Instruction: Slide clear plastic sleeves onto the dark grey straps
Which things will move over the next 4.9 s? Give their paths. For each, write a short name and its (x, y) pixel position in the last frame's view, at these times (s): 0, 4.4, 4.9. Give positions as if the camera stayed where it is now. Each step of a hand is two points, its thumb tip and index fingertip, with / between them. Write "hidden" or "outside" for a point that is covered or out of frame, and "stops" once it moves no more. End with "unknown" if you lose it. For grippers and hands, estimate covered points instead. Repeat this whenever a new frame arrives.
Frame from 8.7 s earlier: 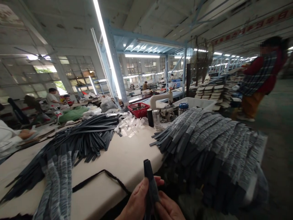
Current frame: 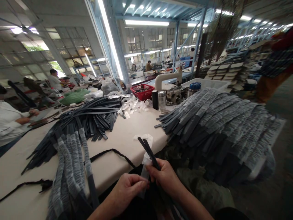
dark grey strap: (151, 156) (150, 170) (143, 161)
dark grey strap: (155, 160) (179, 202) (193, 185)
clear plastic sleeve: (146, 162) (143, 155) (141, 155)
left hand: (148, 181)/(150, 189) (156, 174)/(165, 176) (131, 133)/(136, 133)
right hand: (144, 164)/(147, 170) (178, 198)/(171, 184) unknown

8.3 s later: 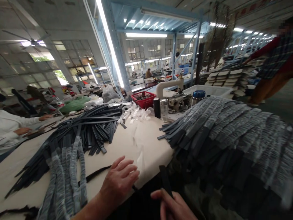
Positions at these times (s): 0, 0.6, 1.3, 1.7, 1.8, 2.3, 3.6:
dark grey strap: (167, 185) (152, 177) (165, 204) (169, 193) (170, 192) (170, 194) (155, 196)
clear plastic sleeve: (139, 156) (146, 190) (146, 164) (150, 164) (151, 164) (151, 164) (145, 162)
left hand: (135, 177)/(141, 175) (149, 207)/(153, 210) (142, 168)/(143, 171) (150, 174)/(151, 175) (153, 177)/(155, 179) (155, 177)/(158, 181) (144, 171)/(145, 169)
right hand: (160, 188)/(154, 200) (146, 181)/(144, 188) (156, 204)/outside (157, 193)/(151, 203) (155, 189)/(152, 198) (159, 192)/(156, 210) (150, 212)/outside

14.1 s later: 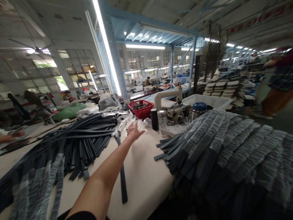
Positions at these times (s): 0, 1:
bunch of clear plastic sleeves: (132, 125) (133, 142)
left hand: (144, 130)/(137, 121) (121, 151)/(122, 146)

